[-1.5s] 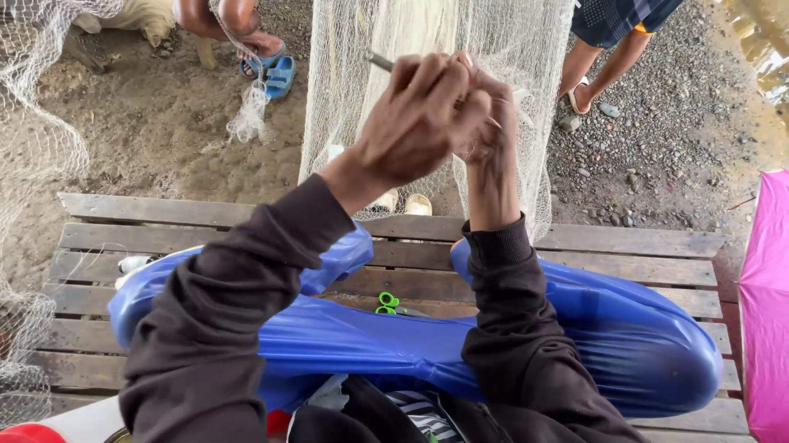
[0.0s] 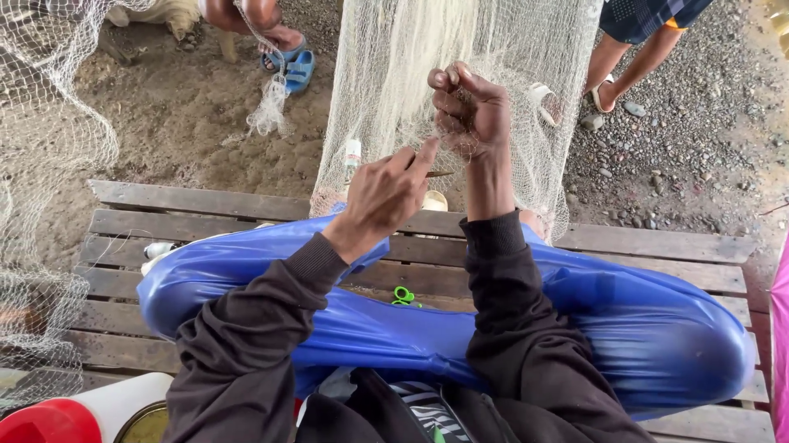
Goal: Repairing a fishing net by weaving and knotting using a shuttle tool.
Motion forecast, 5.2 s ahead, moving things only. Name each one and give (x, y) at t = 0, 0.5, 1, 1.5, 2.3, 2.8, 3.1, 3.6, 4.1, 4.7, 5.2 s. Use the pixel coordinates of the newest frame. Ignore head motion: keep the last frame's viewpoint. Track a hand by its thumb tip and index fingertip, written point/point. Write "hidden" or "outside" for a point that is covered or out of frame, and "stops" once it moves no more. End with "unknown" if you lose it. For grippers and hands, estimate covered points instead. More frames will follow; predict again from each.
slim netting shuttle: (432, 175) (401, 92) (445, 40) (502, 51) (437, 49) (465, 86) (493, 126) hidden hidden (428, 48) (454, 42)
white fishing net: (446, 105) (455, 99) (457, 90) (454, 95) (463, 101) (464, 101) (462, 98) (444, 101) (444, 104) (447, 97) (454, 96)
left hand: (423, 170)/(433, 134) (396, 102)/(401, 110) (436, 42)/(433, 49) (511, 50)/(503, 49) (467, 48)/(431, 50) (467, 102)/(472, 79) (523, 159)/(532, 155) (421, 174)/(426, 151) (424, 187)/(434, 159) (410, 49)/(409, 58) (442, 28)/(427, 48)
right hand: (455, 73)/(456, 82) (484, 62)/(481, 64) (487, 61)/(481, 61) (476, 54)/(466, 27) (478, 52)/(477, 63) (485, 50)/(481, 57) (496, 58)/(474, 51) (452, 68)/(453, 77) (467, 85)/(461, 88) (478, 60)/(476, 61) (479, 60)/(471, 63)

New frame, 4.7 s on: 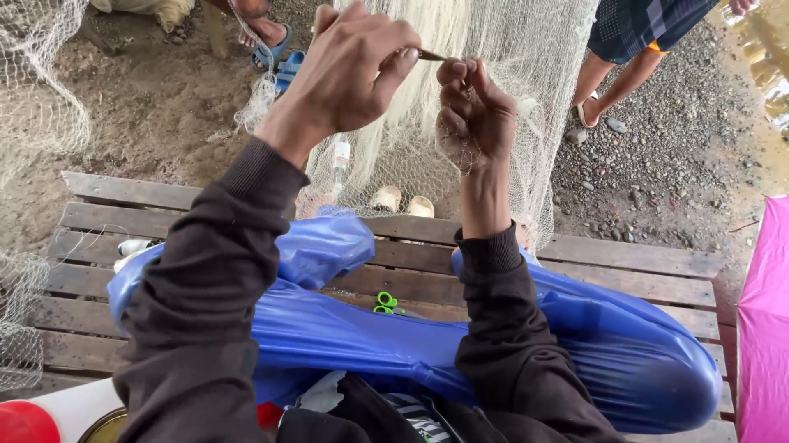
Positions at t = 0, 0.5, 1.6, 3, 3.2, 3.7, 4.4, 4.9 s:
slim netting shuttle: (425, 55) (451, 51) (491, 76) (484, 54) hidden hidden hidden (448, 40)
white fishing net: (441, 105) (448, 104) (443, 109) (454, 114) stops
left hand: (408, 55)/(406, 64) (441, 37)/(424, 55) (523, 126)/(544, 105) (496, 77)/(505, 27) (507, 31)/(491, 49) (382, 43)/(364, 59) (412, 186)/(430, 159) (439, 42)/(436, 53)
right hand: (474, 71)/(471, 71) (475, 70)/(467, 72) (483, 43)/(482, 45) (475, 75)/(477, 86) (478, 70)/(474, 65) (475, 69)/(479, 76) (467, 97)/(466, 97) (481, 69)/(479, 69)

